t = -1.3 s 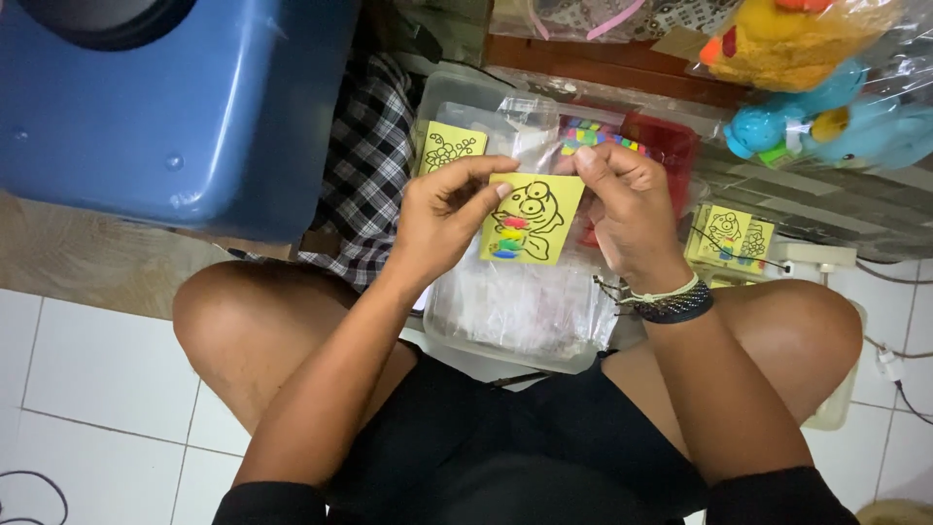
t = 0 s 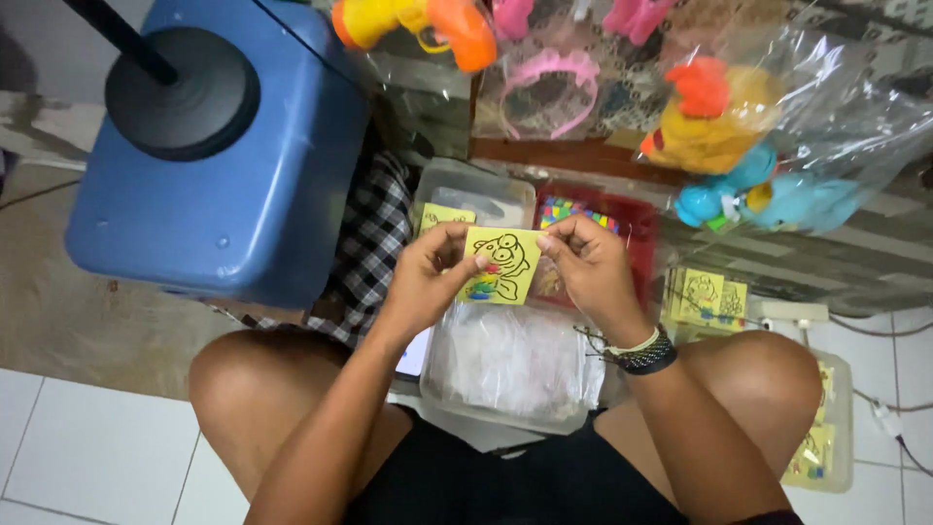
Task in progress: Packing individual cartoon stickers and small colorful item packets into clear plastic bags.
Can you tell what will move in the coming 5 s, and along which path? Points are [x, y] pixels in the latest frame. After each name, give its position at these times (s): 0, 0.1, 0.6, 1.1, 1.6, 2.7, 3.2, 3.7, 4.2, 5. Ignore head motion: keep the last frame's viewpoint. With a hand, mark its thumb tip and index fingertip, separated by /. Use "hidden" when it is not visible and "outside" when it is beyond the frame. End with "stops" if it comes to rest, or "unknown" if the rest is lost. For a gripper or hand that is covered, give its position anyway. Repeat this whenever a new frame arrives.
bagged yellow fish sticker with colorful packet: [499, 265] [502, 270] [505, 258] [509, 249] [534, 236] [758, 498] [763, 462] [810, 455] stops
left hand: [485, 262]/[482, 240] [484, 263]/[483, 243] [486, 263]/[483, 247] [483, 254]/[480, 239] [485, 259]/[484, 256] [455, 331]/[480, 303] unknown
right hand: [541, 243]/[543, 239] [542, 239]/[544, 235] [537, 245]/[543, 243] [539, 237]/[542, 237] [561, 226]/[563, 226] [746, 515]/[744, 511] [753, 425]/[773, 427] [716, 412]/[733, 411] [850, 390]/[871, 399] [513, 275]/[509, 260]

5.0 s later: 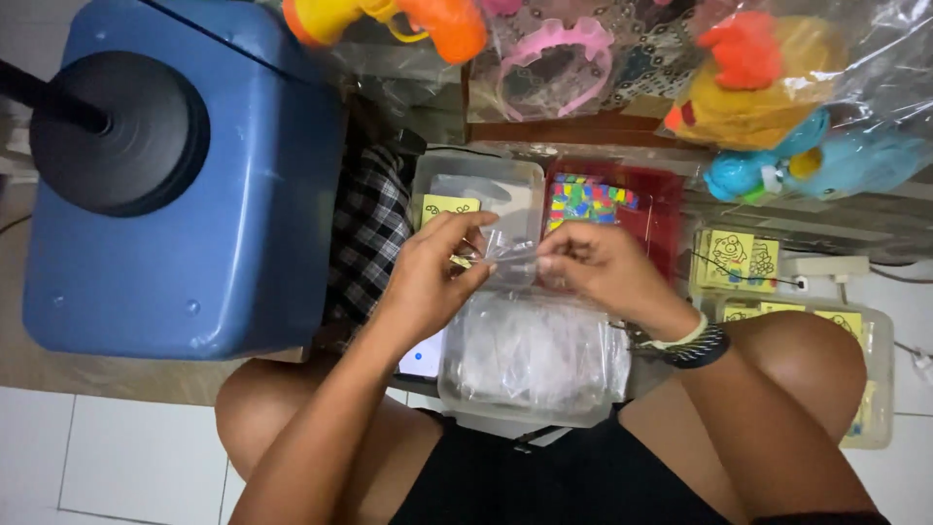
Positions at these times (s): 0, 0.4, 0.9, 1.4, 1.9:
clear plastic bag: [518, 260] [609, 240] [631, 213] [549, 282] [532, 264]
clear plastic bag: [504, 257] [500, 275] [539, 337] hidden hidden
left hand: [488, 277]/[498, 220] [491, 298]/[493, 243] [515, 355]/[539, 315] [537, 296]/[543, 276] [512, 274]/[513, 253]
right hand: [540, 270]/[533, 253] [631, 185]/[629, 178] [667, 174]/[665, 170] [547, 251]/[544, 249] [539, 280]/[540, 243]

